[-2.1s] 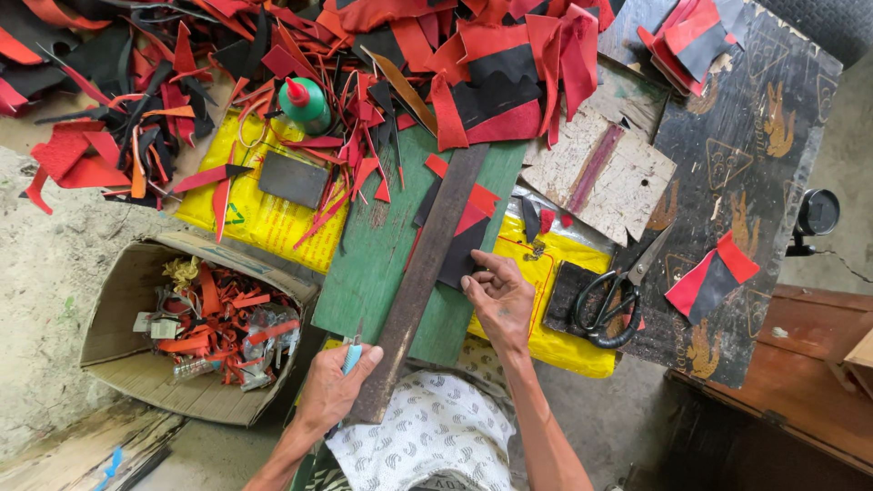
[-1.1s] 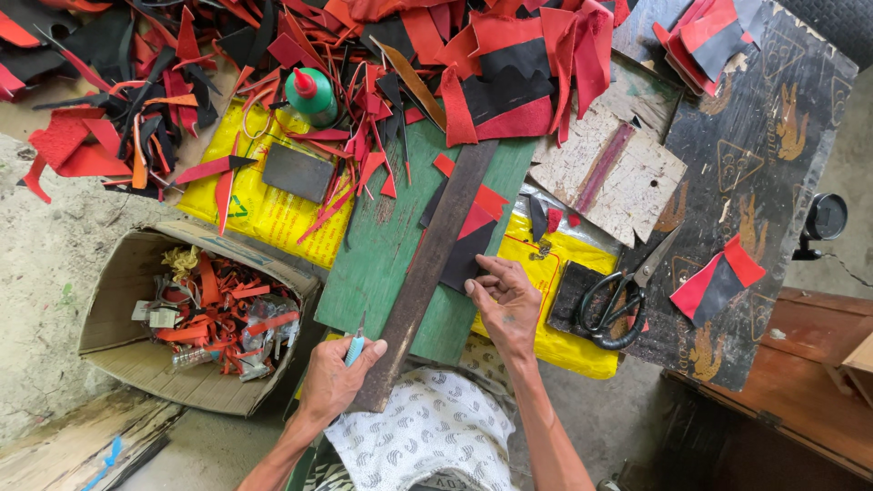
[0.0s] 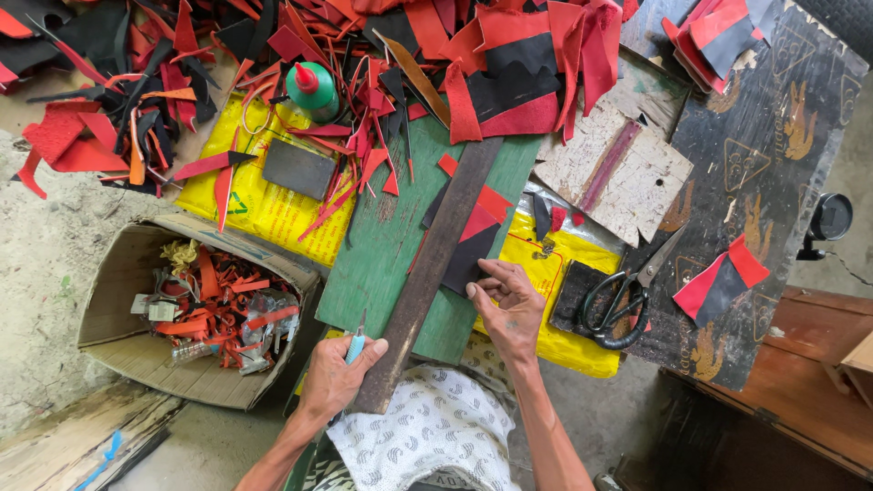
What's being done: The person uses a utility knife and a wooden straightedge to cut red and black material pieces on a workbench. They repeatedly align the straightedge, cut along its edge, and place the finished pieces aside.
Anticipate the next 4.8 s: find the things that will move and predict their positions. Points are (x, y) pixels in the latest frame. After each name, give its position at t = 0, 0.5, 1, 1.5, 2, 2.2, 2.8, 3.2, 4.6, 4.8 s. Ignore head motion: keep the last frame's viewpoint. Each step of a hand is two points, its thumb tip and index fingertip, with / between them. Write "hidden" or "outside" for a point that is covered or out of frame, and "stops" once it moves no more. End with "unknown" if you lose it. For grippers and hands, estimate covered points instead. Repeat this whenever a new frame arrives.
light blue utility knife: (357, 345) (358, 345) (326, 345) (423, 213) (437, 192) (436, 190) (436, 197) (424, 227) (342, 366) (334, 326)
red and black piece with diagonal pink stripe: (476, 235) (476, 234) (488, 207) stops
left hand: (383, 344)/(377, 359) (383, 342)/(369, 367) (353, 335)/(348, 334) (430, 217)/(430, 205) (440, 196)/(442, 188) (440, 193)/(441, 193) (437, 198)/(433, 202) (425, 228)/(420, 233) (372, 358)/(350, 362) (348, 331)/(342, 316)
right hand: (471, 288)/(480, 262) (471, 286)/(481, 262) (430, 263)/(459, 181) (426, 275)/(462, 183) (426, 285)/(455, 188) (427, 284)/(454, 190) (427, 283)/(454, 190) (430, 281)/(455, 189) (430, 275)/(465, 179) (427, 276)/(463, 180)

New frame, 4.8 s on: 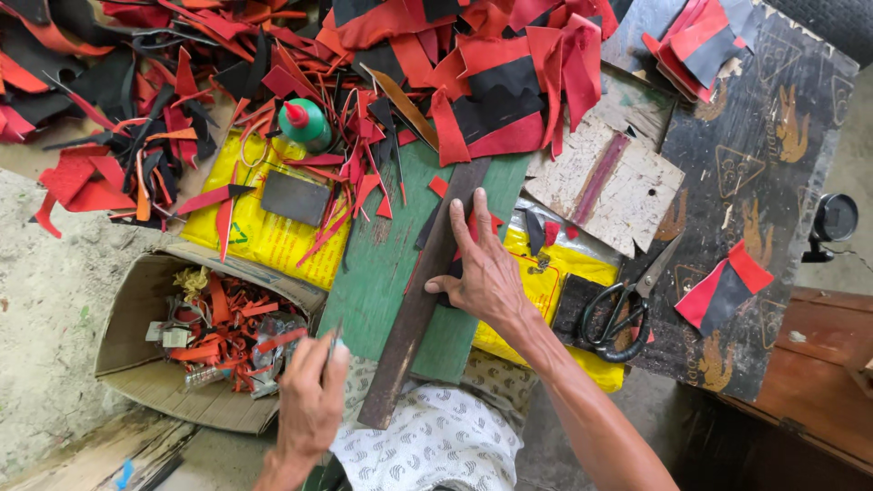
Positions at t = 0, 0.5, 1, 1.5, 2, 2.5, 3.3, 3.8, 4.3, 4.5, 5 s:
light blue utility knife: (337, 348) (438, 207) (434, 210) (435, 216) (420, 253) (394, 322) (433, 210) (431, 213) (418, 249) (404, 286) (372, 261)
left hand: (350, 353)/(345, 337) (439, 206)/(444, 212) (437, 209)/(429, 222) (434, 220)/(425, 233) (420, 259)/(412, 269) (390, 328)/(389, 329) (435, 212)/(438, 221) (432, 217)/(423, 232) (417, 251)/(414, 264) (403, 288)/(403, 287) (377, 272)/(370, 248)

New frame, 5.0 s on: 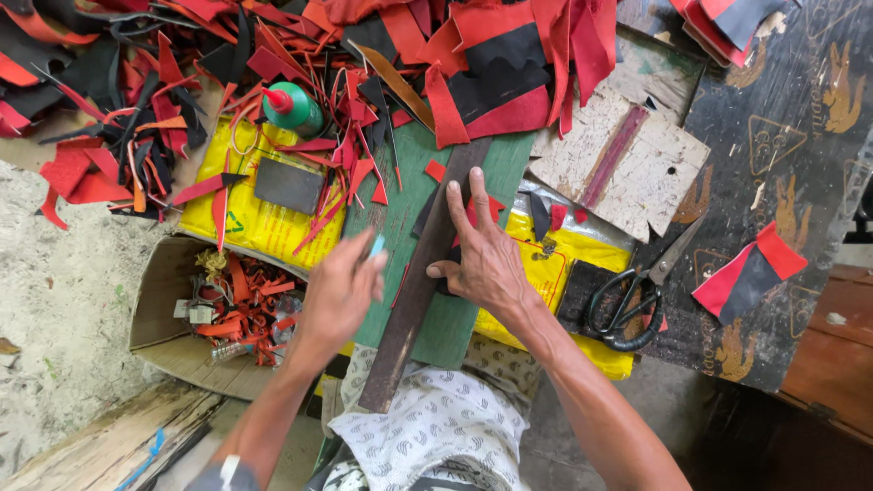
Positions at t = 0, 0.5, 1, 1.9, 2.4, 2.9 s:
light blue utility knife: (377, 245) (421, 158) (424, 192) (439, 192) (416, 246) (413, 217)
left hand: (382, 257)/(375, 232) (435, 161)/(422, 166) (426, 199)/(427, 181) (440, 191)/(434, 218) (418, 243)/(412, 252) (429, 225)/(409, 227)

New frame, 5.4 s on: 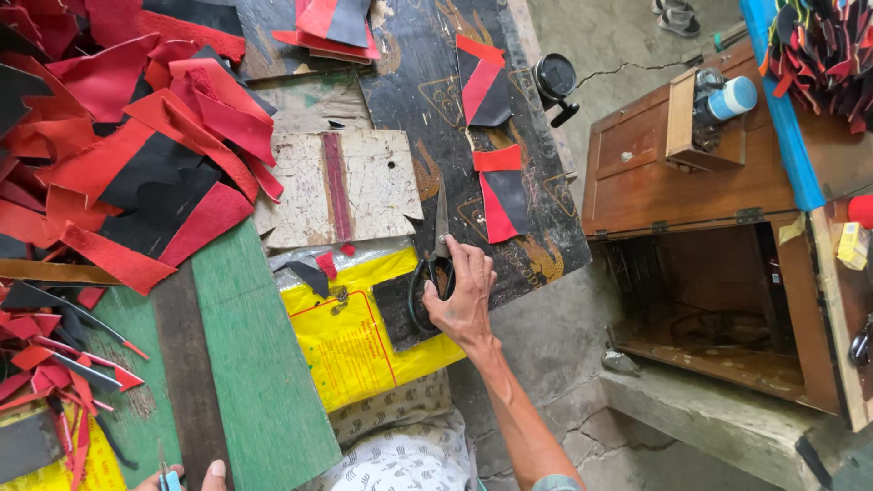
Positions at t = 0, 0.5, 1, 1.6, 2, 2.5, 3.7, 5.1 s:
light blue utility knife: (169, 476) (187, 472) (207, 467) (219, 460) (213, 456) (212, 447) outside (273, 485)
dark wooden straightedge: (192, 386) (209, 386) (228, 386) (240, 391) (233, 384) (228, 383) (234, 361) (273, 347)
red and black piece with wavy edge: (153, 236) (153, 236) (153, 236) (152, 223) (185, 340) (232, 312) (271, 328) (254, 328)
right hand: (428, 289)/(449, 239) (485, 230)/(522, 198) (489, 198)/(513, 171) (236, 213)/(234, 165) (305, 342)/(290, 329) (316, 312)/(318, 282) (257, 254)/(256, 235) (302, 266)/(300, 243)

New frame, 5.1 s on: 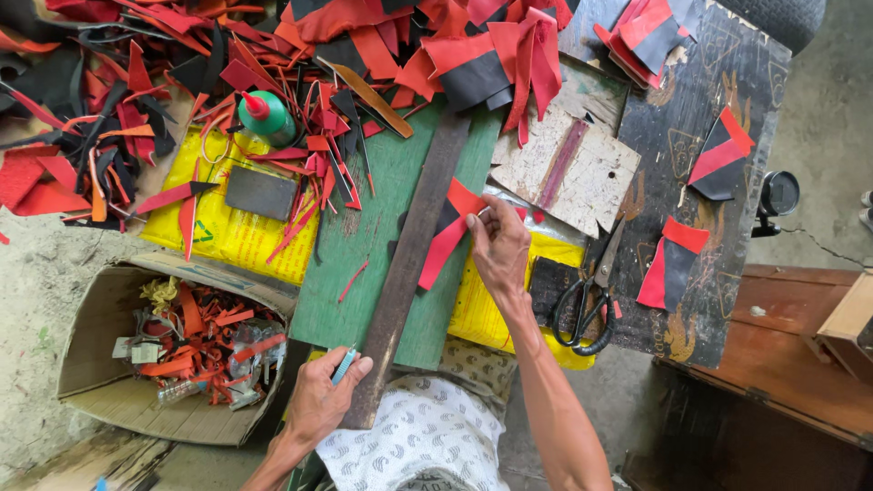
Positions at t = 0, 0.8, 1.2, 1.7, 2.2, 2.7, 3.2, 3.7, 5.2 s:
light blue utility knife: (344, 364) (346, 362) (346, 364) (307, 358) (326, 363) (337, 365) (341, 366) stops
red and black piece with wavy edge: (439, 235) (428, 217) stops
left hand: (368, 361)/(356, 373) (374, 353)/(352, 383) (373, 354)/(346, 390) (333, 351)/(339, 373) (353, 353)/(351, 382) (363, 353)/(350, 385) (365, 355)/(349, 388) (368, 358)/(358, 383) (369, 362)/(367, 377)
right hand: (471, 216)/(482, 198) (459, 182)/(467, 178) (463, 179)/(468, 177) (461, 180)/(466, 178) (461, 181)/(466, 179) (462, 183)/(470, 173) (453, 208)/(453, 183) (454, 210)/(449, 186) (458, 214)/(442, 192)

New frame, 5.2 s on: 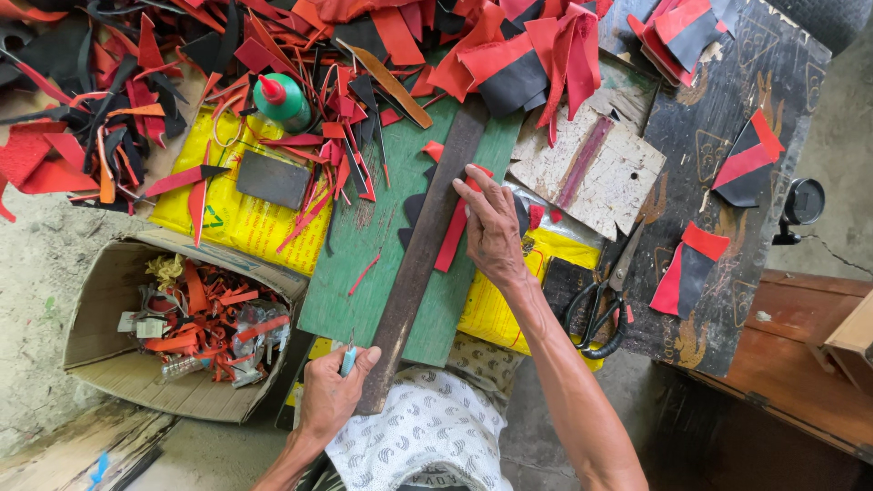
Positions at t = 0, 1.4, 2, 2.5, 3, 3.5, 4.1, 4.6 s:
light blue utility knife: (349, 360) (297, 331) (388, 238) (345, 377) (317, 370) (428, 179) (424, 181) (425, 186)
left hand: (375, 352)/(372, 366) (328, 327)/(317, 312) (402, 240)/(391, 229) (371, 372)/(362, 372) (344, 367)/(335, 359) (428, 184)/(430, 171) (425, 180)/(423, 172) (424, 188)/(421, 193)
right hand: (472, 206)/(458, 183) (422, 251)/(456, 176) (421, 260)/(445, 175) (428, 260)/(449, 181) (430, 261)/(451, 178) (426, 269)/(444, 178) (422, 270)/(442, 177) (422, 276)/(441, 180)

